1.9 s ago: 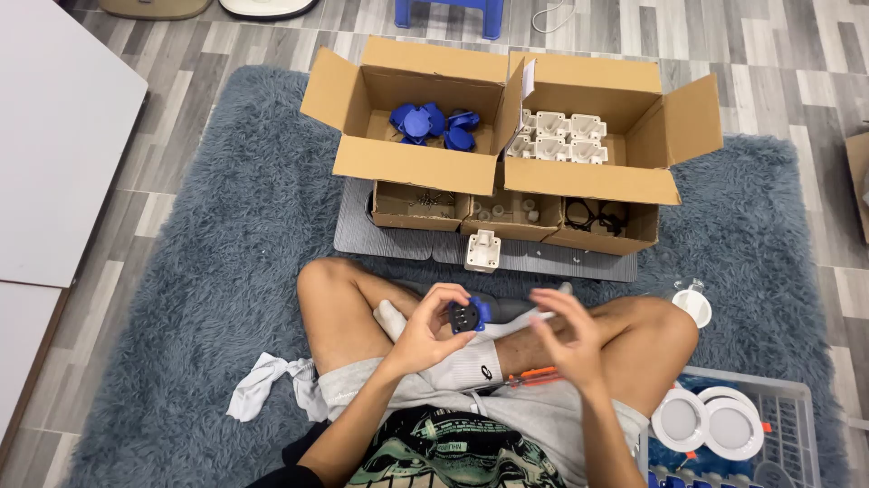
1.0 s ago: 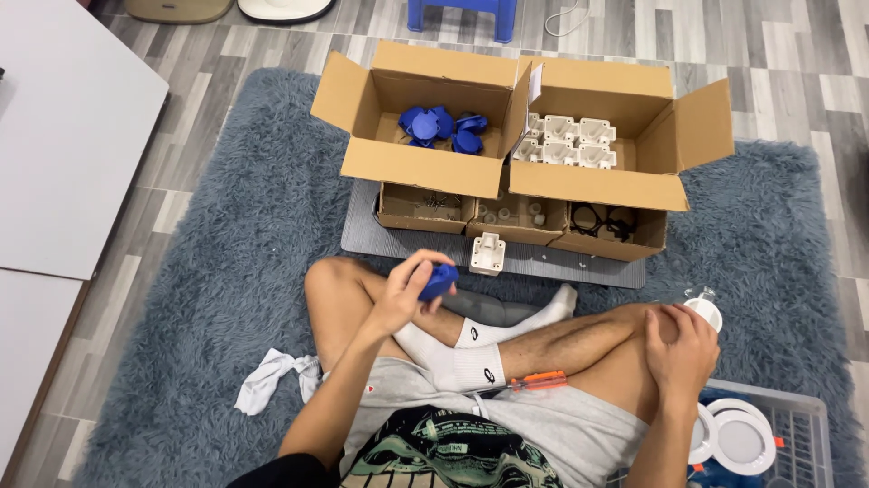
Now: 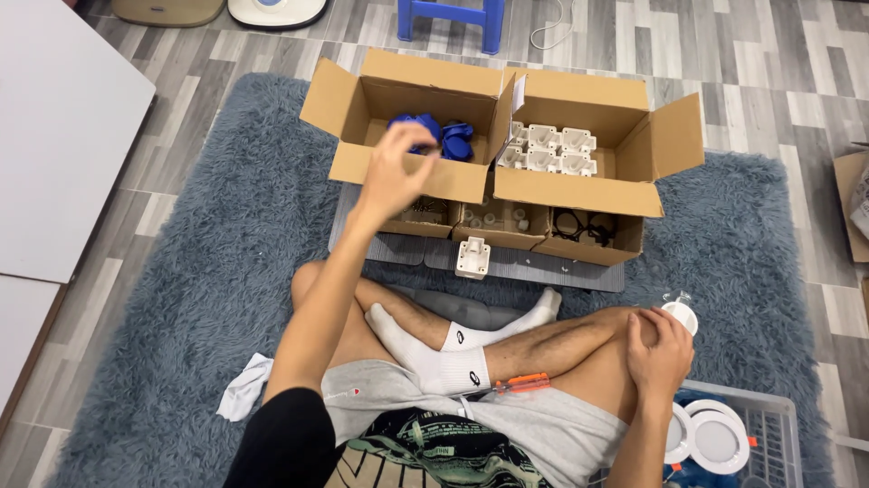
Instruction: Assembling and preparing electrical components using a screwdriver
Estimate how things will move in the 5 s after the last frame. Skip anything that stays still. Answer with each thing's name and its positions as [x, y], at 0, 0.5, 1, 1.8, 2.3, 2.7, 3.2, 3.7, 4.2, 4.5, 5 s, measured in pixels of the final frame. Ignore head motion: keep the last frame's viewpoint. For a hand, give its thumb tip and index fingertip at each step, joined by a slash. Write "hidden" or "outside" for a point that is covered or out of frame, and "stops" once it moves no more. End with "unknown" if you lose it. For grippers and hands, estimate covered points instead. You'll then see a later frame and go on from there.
left hand: [434, 156]/[437, 146] [456, 265]/[454, 245] [482, 262]/[460, 222] [491, 269]/[466, 233] [492, 268]/[467, 232] [489, 266]/[464, 229] [480, 265]/[465, 228] [495, 276]/[484, 236] stops
right hand: [630, 315]/[641, 312] [630, 316]/[641, 311] [606, 304]/[616, 298] [568, 311]/[570, 306] [527, 348]/[528, 344] [501, 391]/[503, 376] [501, 327]/[505, 317] [521, 268]/[532, 252] [523, 274]/[521, 274] [528, 271]/[526, 273] [530, 269]/[527, 267]

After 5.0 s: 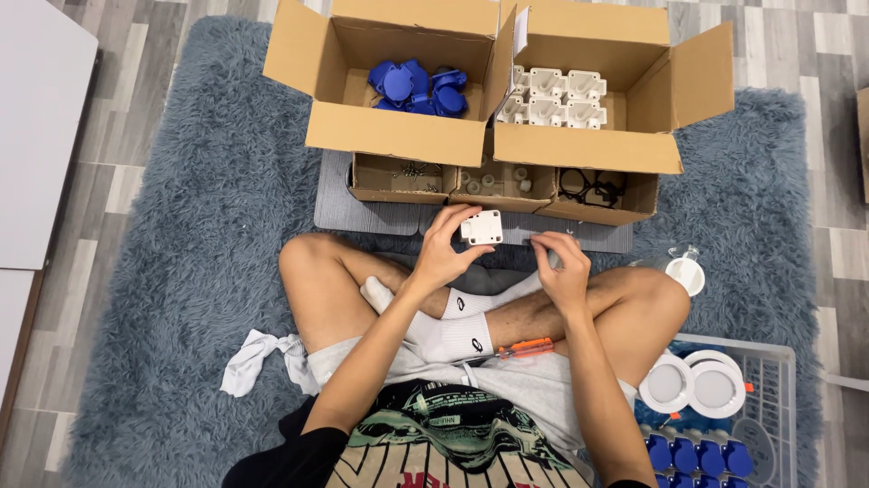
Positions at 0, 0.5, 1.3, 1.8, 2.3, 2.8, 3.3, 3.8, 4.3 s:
right hand: [535, 240]/[532, 239] [537, 239]/[532, 237] [538, 238]/[535, 236] [538, 233]/[535, 229] [491, 223]/[487, 222] [482, 217]/[477, 215] stops

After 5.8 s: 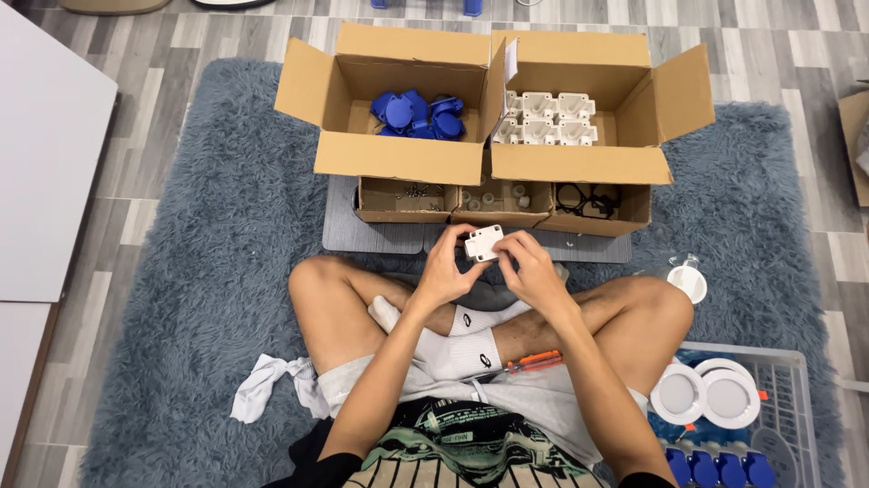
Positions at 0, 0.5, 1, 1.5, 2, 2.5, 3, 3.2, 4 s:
white square socket housing: [485, 244] [484, 243] [484, 243] [483, 243] [483, 244] [469, 260] [489, 277] [486, 277] [478, 288]
left hand: [488, 264]/[474, 229] [489, 264]/[474, 230] [490, 264]/[474, 230] [489, 264]/[475, 229] [489, 264]/[475, 224] [456, 263]/[462, 244] [492, 300]/[485, 259] [479, 292]/[478, 250] [470, 282]/[481, 263]
right hand: [502, 250]/[494, 253] [504, 252]/[496, 253] [505, 251]/[496, 252] [504, 250]/[496, 253] [509, 248]/[502, 247] [511, 246]/[503, 243] [493, 283]/[489, 257] [487, 298]/[488, 261] [487, 312]/[485, 269]

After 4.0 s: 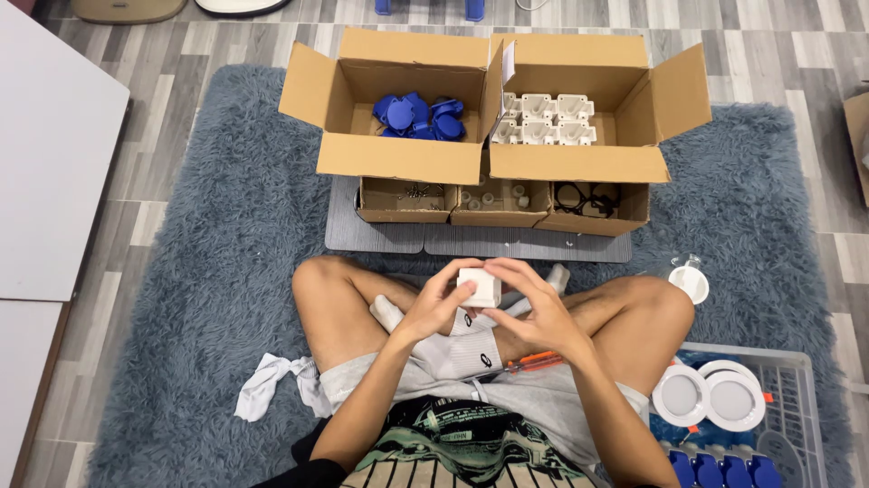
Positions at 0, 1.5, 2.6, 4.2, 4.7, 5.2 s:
white square socket housing: [478, 287] [507, 257] [611, 109] [598, 94] stops
left hand: [470, 282]/[482, 264] [489, 300]/[479, 254] [488, 318]/[492, 300] [498, 314]/[493, 309] stops
right hand: [486, 310]/[484, 268] [517, 286]/[511, 258] [622, 124]/[618, 94] unknown

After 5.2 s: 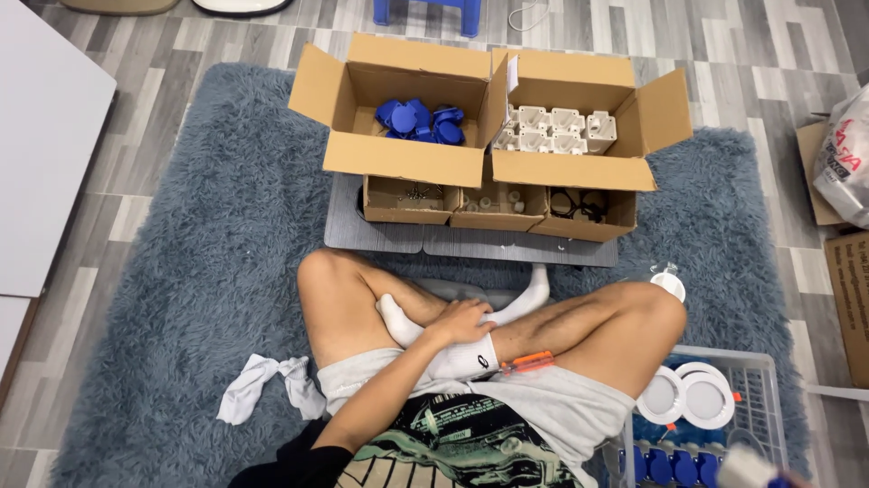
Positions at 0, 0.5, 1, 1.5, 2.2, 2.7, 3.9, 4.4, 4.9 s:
assembled white and blue socket: hidden [537, 272] [494, 224] [479, 234] stops
left hand: [494, 323]/[489, 313] [527, 297]/[533, 246] [493, 243]/[494, 216] [475, 246]/[481, 226] [481, 235]/[464, 231] [472, 241]/[478, 227] [487, 231]/[468, 230] [473, 240]/[477, 226] [489, 232]/[469, 228]

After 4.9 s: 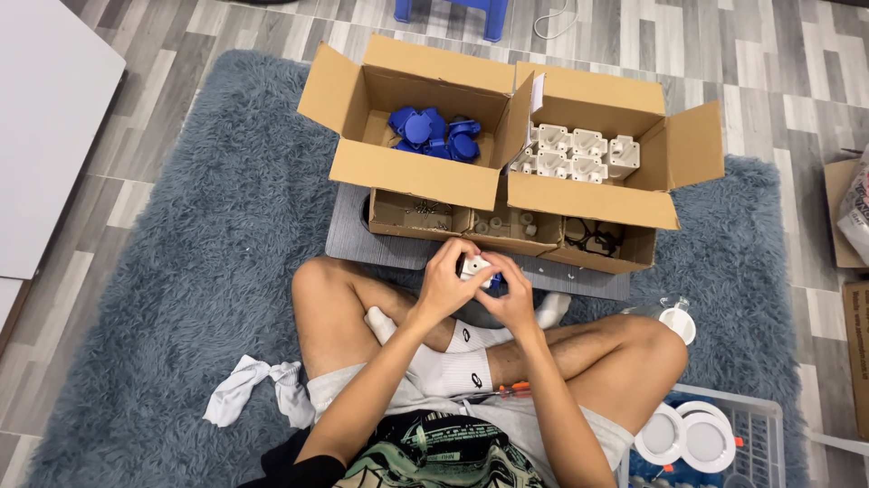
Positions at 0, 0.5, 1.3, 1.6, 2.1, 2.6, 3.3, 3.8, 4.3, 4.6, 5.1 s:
orange-handled screwdriver: [512, 388] [512, 388] [512, 388] [512, 388] [512, 388] [512, 388] [512, 388] [505, 386] [510, 386] [506, 354] [545, 341]
left hand: [494, 269]/[473, 263] [483, 270]/[480, 262] [477, 270]/[476, 262] [488, 268]/[466, 262] [479, 269]/[472, 262] [471, 272]/[480, 261] [515, 243]/[510, 241] [482, 389]/[487, 380] [487, 395]/[488, 391] [486, 364]/[493, 358] [493, 333]/[492, 328]
right hand: [468, 284]/[483, 257] [466, 283]/[483, 255] [465, 283]/[480, 255] [464, 283]/[479, 257] [463, 284]/[479, 256] [464, 282]/[480, 256] [460, 283]/[480, 259] [461, 285]/[480, 252] [478, 302]/[505, 262] [519, 342]/[520, 320] [552, 350]/[550, 334]

